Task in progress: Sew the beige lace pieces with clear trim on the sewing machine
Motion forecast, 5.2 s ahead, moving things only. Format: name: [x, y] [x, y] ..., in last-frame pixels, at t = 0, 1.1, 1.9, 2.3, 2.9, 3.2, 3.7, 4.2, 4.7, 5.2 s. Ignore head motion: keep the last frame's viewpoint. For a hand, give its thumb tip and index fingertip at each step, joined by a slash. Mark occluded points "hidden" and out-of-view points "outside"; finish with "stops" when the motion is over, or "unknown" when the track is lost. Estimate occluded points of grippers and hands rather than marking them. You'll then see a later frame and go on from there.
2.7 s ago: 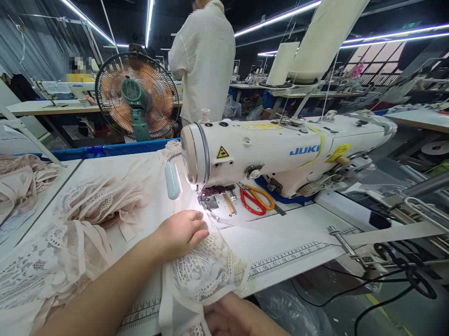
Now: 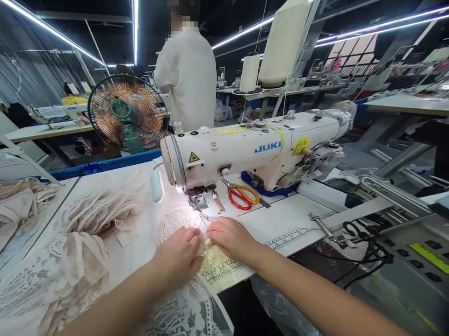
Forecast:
beige lace bra piece: [184, 275] [167, 264] [165, 249] [165, 245] [171, 244] [170, 247] [187, 248] [191, 242] [192, 244] [192, 246]
left hand: [196, 255]/[200, 248] [190, 228]/[199, 225] [184, 213]/[190, 210] unknown
right hand: [212, 236]/[210, 237] [210, 241]/[201, 234] [211, 241]/[202, 234] [211, 241]/[202, 234] [211, 239]/[204, 232] [183, 276]/[178, 243] [199, 251]/[209, 258] [202, 239]/[213, 247] [208, 246]/[205, 240] [212, 239]/[206, 238]

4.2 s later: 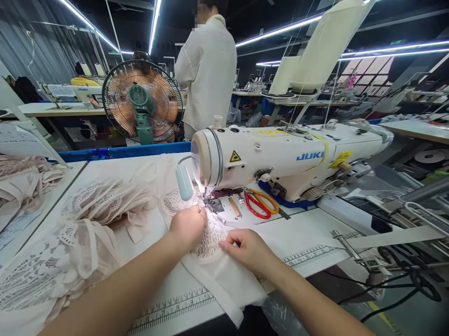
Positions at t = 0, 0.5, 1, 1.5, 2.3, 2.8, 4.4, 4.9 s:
beige lace bra piece: [207, 245] [208, 246] [207, 248] [208, 249] [206, 245] [207, 233] [198, 225] [201, 225]
left hand: [195, 225]/[201, 213] [200, 223]/[202, 216] [205, 222]/[203, 217] [207, 221]/[205, 216] [199, 215]/[204, 211] unknown
right hand: [220, 243]/[231, 253] [227, 251]/[222, 244] [230, 244]/[221, 242] [231, 242]/[220, 238] [226, 238]/[219, 234] [228, 249]/[226, 240] [217, 237]/[215, 224] [236, 256]/[230, 250]

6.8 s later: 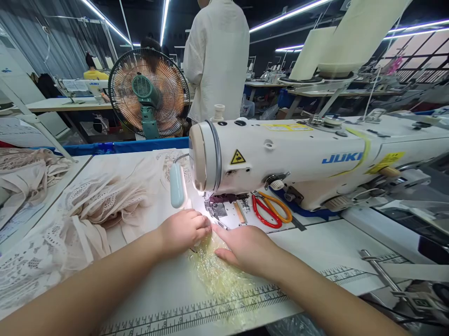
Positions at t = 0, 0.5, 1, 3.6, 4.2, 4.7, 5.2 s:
beige lace bra piece: [191, 203] [189, 190] hidden hidden hidden hidden hidden
beige lace bra piece: hidden hidden hidden outside outside outside [198, 311]
left hand: [205, 233]/[210, 228] [198, 218]/[202, 215] unknown
right hand: [219, 251]/[215, 227] [212, 246]/[211, 223] [215, 243]/[211, 225] outside outside outside [224, 302]/[238, 313]

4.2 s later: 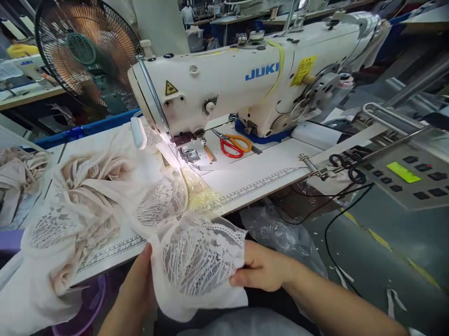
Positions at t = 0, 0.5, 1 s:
beige lace bra piece: [186, 247] [169, 230] [180, 215]
left hand: [156, 243]/[172, 236] [141, 209]/[147, 202] [173, 211]/[179, 209]
right hand: [233, 280]/[227, 295] [219, 225]/[217, 220] [195, 204]/[207, 210]

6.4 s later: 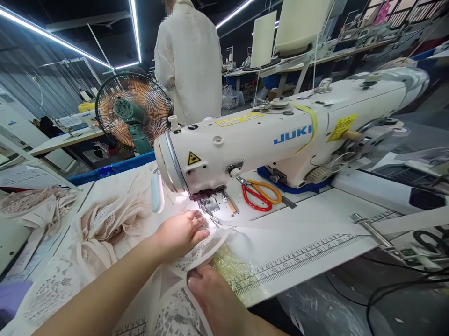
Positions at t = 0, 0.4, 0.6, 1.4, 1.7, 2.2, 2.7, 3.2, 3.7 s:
beige lace bra piece: [182, 278] [180, 276] [180, 275] [177, 268] [180, 271] [178, 271] [179, 267] [174, 254] [172, 251]
left hand: [207, 232]/[204, 224] [205, 230]/[200, 220] [206, 237]/[199, 214] [210, 283]/[221, 265] [215, 279]/[218, 254] [203, 254]/[209, 246] [199, 240]/[209, 230] [195, 229]/[203, 221] [197, 226]/[201, 215]
right hand: [189, 284]/[177, 243] [188, 283]/[172, 256] [187, 281]/[171, 257] [227, 246]/[222, 247] [228, 250]/[222, 253] [230, 251]/[215, 247] [229, 249]/[213, 243] [230, 247]/[216, 243] [229, 246]/[216, 241]

